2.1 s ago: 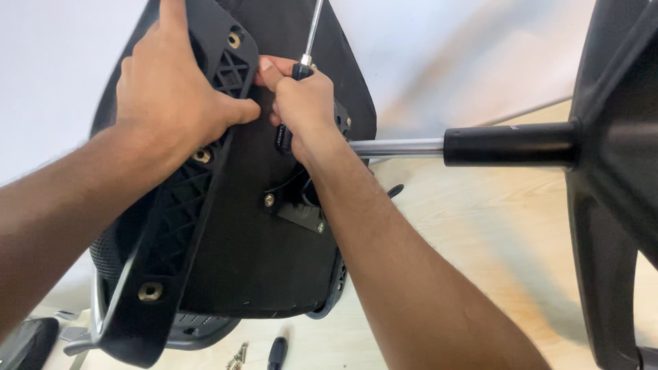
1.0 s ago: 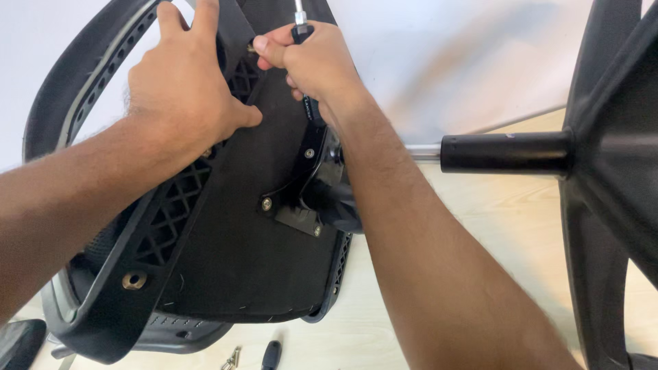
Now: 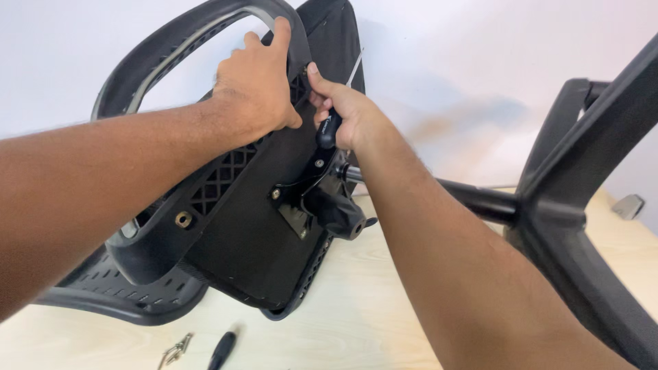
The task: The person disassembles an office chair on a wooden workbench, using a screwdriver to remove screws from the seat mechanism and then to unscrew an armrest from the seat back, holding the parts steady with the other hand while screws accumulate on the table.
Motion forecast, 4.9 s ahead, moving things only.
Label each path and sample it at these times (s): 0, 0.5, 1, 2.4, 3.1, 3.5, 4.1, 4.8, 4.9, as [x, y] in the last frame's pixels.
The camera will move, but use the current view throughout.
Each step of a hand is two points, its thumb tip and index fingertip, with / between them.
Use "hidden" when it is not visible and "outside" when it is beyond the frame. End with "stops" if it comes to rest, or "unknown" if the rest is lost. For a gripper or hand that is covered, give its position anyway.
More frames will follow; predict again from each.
black-handled screwdriver: [337, 108] [389, 101] [380, 78] [376, 89] [371, 95] [375, 92] [375, 82] stops
black loop armrest: [195, 139] [194, 141] [193, 143] [205, 150] stops
left hand: [297, 127]/[276, 22] [291, 133]/[272, 35] [290, 133]/[267, 35] [291, 133]/[274, 37] stops
right hand: [310, 63]/[317, 88] [374, 103]/[380, 106] [373, 87]/[383, 77] [380, 100]/[368, 84] [371, 95]/[379, 111] [374, 95]/[393, 113] [380, 86]/[385, 89] [380, 85]/[384, 97] [381, 89]/[388, 93]

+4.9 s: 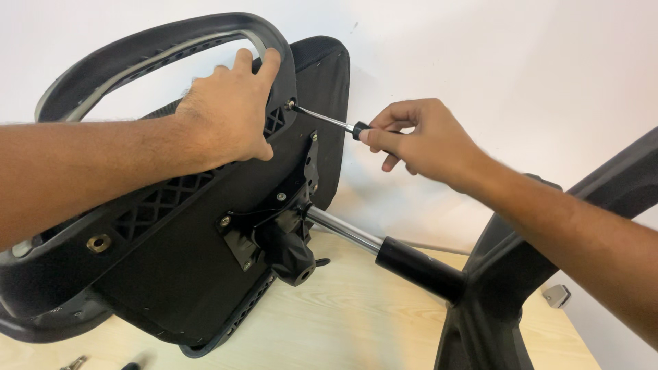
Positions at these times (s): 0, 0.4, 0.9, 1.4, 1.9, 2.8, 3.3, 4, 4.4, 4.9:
right hand: [367, 137]/[373, 141] [370, 125]/[362, 150] [367, 134]/[371, 145] [377, 123]/[372, 144] [374, 121]/[357, 144] [365, 144]/[363, 133] [368, 136]/[370, 144] [363, 135]/[370, 147] [359, 125]/[355, 151] [368, 139]/[369, 145]

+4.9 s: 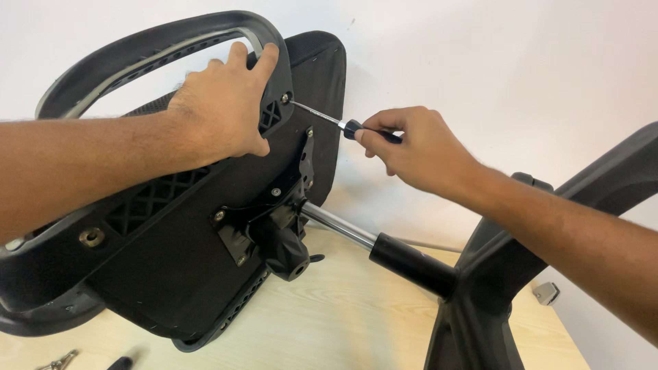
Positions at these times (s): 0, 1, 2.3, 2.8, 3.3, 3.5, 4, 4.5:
black loop armrest: [151, 151] [152, 149] [165, 145] [153, 151] stops
right hand: [364, 137]/[365, 143] [369, 125]/[369, 128] [354, 144]/[366, 135] [361, 118]/[354, 133] [367, 130]/[373, 134] [364, 123]/[360, 143] [367, 134]/[369, 136] [370, 124]/[363, 145]

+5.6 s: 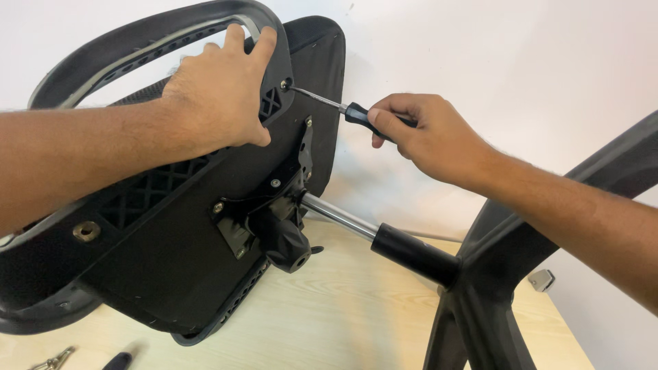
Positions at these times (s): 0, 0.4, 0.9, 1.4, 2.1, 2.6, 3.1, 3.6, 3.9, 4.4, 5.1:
right hand: [372, 119]/[370, 131] [384, 105]/[367, 131] [370, 115]/[377, 144] [367, 118]/[372, 149] [372, 128]/[373, 135] [364, 113]/[351, 134] [369, 120]/[369, 119] [369, 122]/[369, 129] [377, 115]/[355, 132] [376, 120]/[371, 118] [372, 130]/[371, 144]

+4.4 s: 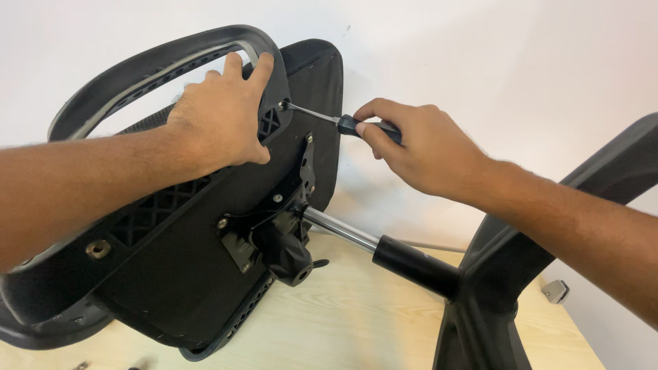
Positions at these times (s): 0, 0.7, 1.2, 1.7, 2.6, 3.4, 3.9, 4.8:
right hand: [369, 135]/[366, 133] [367, 144]/[367, 157] [370, 119]/[352, 146] [370, 139]/[368, 148] [370, 134]/[380, 158] [376, 137]/[382, 150] [384, 121]/[367, 150] [365, 149]/[363, 143]

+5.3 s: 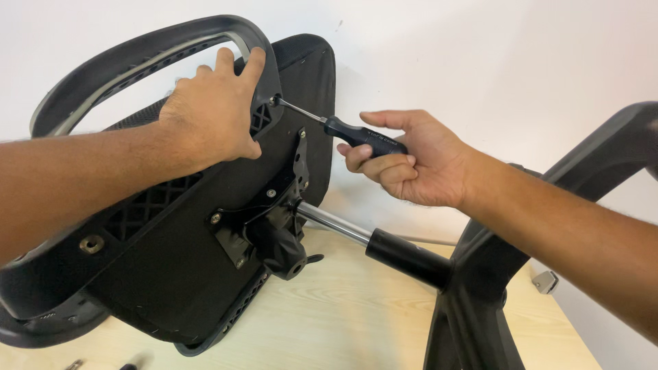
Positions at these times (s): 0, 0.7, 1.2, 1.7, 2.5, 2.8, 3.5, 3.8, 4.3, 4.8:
right hand: [365, 122]/[353, 141] [358, 123]/[351, 146] [355, 142]/[362, 135] [352, 143]/[359, 144] [354, 138]/[351, 153] [355, 127]/[352, 139] [350, 150]/[355, 134] [370, 147]/[368, 122] [356, 137]/[343, 157] [372, 137]/[376, 143]

